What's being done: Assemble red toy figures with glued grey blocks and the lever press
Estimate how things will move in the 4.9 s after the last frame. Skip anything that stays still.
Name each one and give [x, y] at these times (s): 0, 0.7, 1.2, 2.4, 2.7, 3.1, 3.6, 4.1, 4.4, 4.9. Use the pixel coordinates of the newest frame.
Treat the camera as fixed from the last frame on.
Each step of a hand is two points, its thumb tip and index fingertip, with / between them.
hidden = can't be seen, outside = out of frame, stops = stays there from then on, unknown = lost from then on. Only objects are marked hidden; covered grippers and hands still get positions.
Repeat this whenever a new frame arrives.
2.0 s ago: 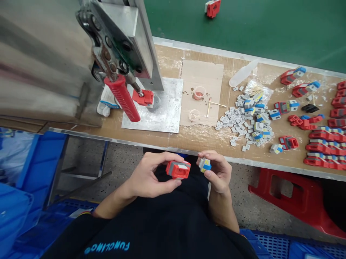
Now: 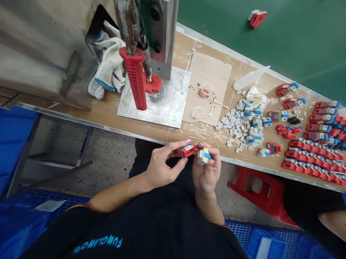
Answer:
red toy torso with windows: [186, 150] [188, 150] [189, 149] [189, 158] [187, 160] [181, 155] [188, 156] [183, 160] [180, 162] [178, 153]
grey, blue and yellow toy block: [203, 156] [199, 155] [196, 156] [193, 172] [192, 173] [189, 158] [207, 150] [203, 160] [199, 162] [198, 158]
left hand: [186, 158]/[192, 142] [185, 155]/[196, 141] [190, 167]/[196, 144] [189, 177]/[193, 163] [189, 177]/[192, 163] [188, 166]/[189, 150] [190, 166]/[194, 149] [177, 167]/[185, 148] [174, 168]/[180, 151] [180, 159]/[173, 163]
right hand: [210, 161]/[203, 152] [201, 158]/[199, 151] [195, 159]/[198, 153] [197, 171]/[196, 167] [196, 173]/[194, 170] [185, 166]/[186, 155] [214, 153]/[207, 145] [207, 168]/[202, 155] [201, 170]/[197, 156] [199, 164]/[198, 155]

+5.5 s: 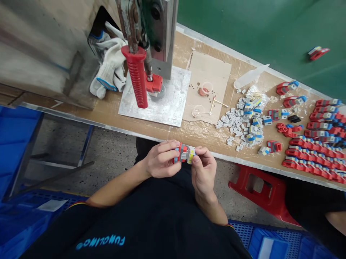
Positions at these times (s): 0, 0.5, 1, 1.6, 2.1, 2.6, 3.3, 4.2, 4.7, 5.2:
red toy torso with windows: [181, 153] [188, 160] [190, 161] [183, 159] [126, 152] [125, 110] [135, 93] [138, 88] [147, 110] [153, 85]
grey, blue and yellow toy block: [190, 155] [194, 168] [190, 173] [183, 171] [129, 164] [125, 118] [138, 103] [127, 88] [147, 124] hidden
press lever with red handle: [137, 78] [137, 78] [137, 78] [137, 78] [137, 78] [145, 88] hidden hidden hidden hidden
left hand: [179, 155]/[180, 166] [180, 165]/[185, 169] [186, 183]/[189, 152] [181, 181]/[180, 149] [132, 171]/[122, 142] [125, 125]/[120, 87] [143, 114]/[153, 89] [115, 77]/[126, 72] [147, 134]/[142, 103] [150, 93]/[151, 79]
right hand: [193, 155]/[191, 155] [192, 183]/[189, 144] [194, 185]/[190, 151] [189, 178]/[184, 150] [170, 163]/[170, 129] [118, 115]/[144, 83] unknown

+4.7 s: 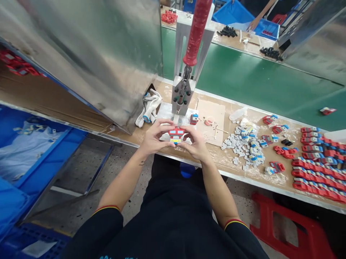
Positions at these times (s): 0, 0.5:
red toy torso with windows: [176, 133] [178, 119]
left hand: [175, 148]/[175, 129] [175, 124]/[177, 116]
right hand: [175, 143]/[175, 127] [179, 123]/[180, 117]

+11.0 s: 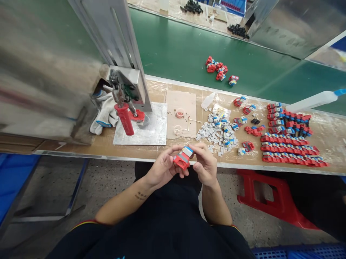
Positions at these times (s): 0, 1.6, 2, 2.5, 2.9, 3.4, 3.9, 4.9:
assembled red toy figure: [183, 158] [182, 152] [294, 109] [225, 71] [231, 75] stops
left hand: [175, 157]/[185, 154] [184, 157]/[183, 147] [163, 151]/[166, 148] unknown
right hand: [192, 164]/[183, 147] [182, 174]/[183, 144] [260, 121]/[269, 112] [219, 70]/[222, 72] [247, 69]/[249, 69] [188, 155]/[186, 162] [189, 154]/[183, 154] unknown

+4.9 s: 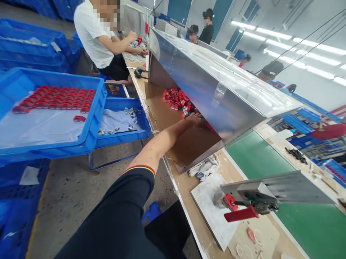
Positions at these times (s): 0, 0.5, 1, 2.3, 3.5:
red toy torso: hidden hidden outside hidden [218, 232]

